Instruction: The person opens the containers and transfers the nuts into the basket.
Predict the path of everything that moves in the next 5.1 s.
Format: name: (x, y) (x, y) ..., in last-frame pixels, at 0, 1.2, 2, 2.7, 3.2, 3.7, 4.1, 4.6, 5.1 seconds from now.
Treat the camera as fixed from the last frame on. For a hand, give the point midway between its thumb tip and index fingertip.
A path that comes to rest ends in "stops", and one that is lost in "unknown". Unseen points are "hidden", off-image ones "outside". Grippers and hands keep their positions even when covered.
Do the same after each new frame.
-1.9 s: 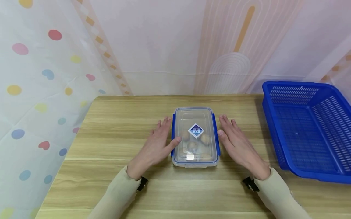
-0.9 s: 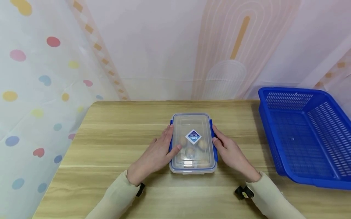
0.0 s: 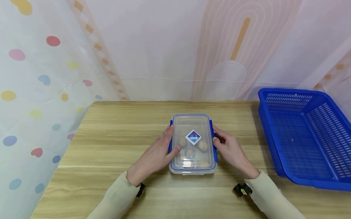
right hand: (204, 131) (209, 133) (196, 136) (196, 136) unknown

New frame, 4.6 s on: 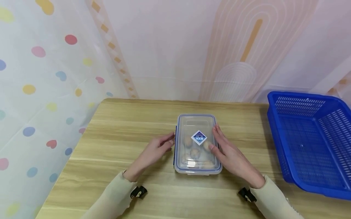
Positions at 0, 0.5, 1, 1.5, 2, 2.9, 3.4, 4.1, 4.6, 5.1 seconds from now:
clear plastic lid with blue seal: (198, 143) (198, 143) (198, 144) (198, 143) (199, 142) (190, 135) (174, 133) (150, 137) (138, 139) (130, 144)
left hand: (166, 136) (168, 136) (172, 140) (173, 142) (173, 141) (161, 137) (145, 135) (121, 138) (110, 139) (104, 143)
right hand: (202, 136) (207, 137) (206, 141) (206, 143) (208, 143) (202, 140) (187, 138) (165, 140) (151, 142) (141, 146)

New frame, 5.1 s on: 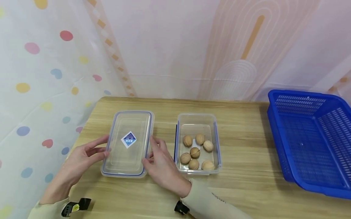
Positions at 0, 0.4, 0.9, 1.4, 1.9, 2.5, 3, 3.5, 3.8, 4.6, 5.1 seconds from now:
clear plastic lid with blue seal: (129, 143) (132, 136) (159, 129) (168, 138) (169, 136) (141, 140) (127, 145) (131, 148) (133, 149) stops
left hand: (102, 142) (103, 139) (131, 136) (139, 138) (132, 136) (108, 136) (98, 141) (103, 144) (107, 145) (105, 141) (119, 139)
right hand: (140, 145) (148, 140) (176, 135) (189, 133) (186, 133) (157, 138) (142, 140) (141, 146) (143, 146) (139, 149) (155, 148)

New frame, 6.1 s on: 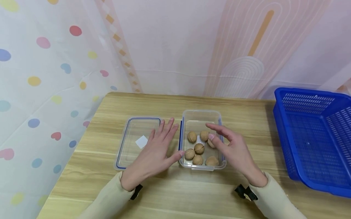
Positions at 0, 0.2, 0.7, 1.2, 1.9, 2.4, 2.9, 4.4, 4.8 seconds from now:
light brown walnut: (205, 136) (205, 136) (205, 136) (205, 136) (205, 135) (204, 132) (204, 131) (247, 141) (282, 139)
right hand: (200, 130) (199, 130) (196, 130) (194, 133) (194, 136) (194, 133) (193, 131) (235, 141) (268, 139)

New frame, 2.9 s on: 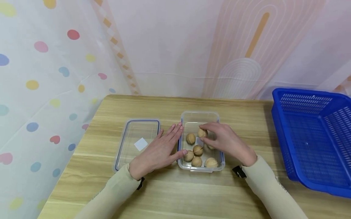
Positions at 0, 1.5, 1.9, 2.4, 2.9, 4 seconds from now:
light brown walnut: (202, 133) (244, 143) (278, 141) (307, 130) hidden (299, 113)
right hand: (192, 132) (232, 142) (266, 140) (294, 128) unknown

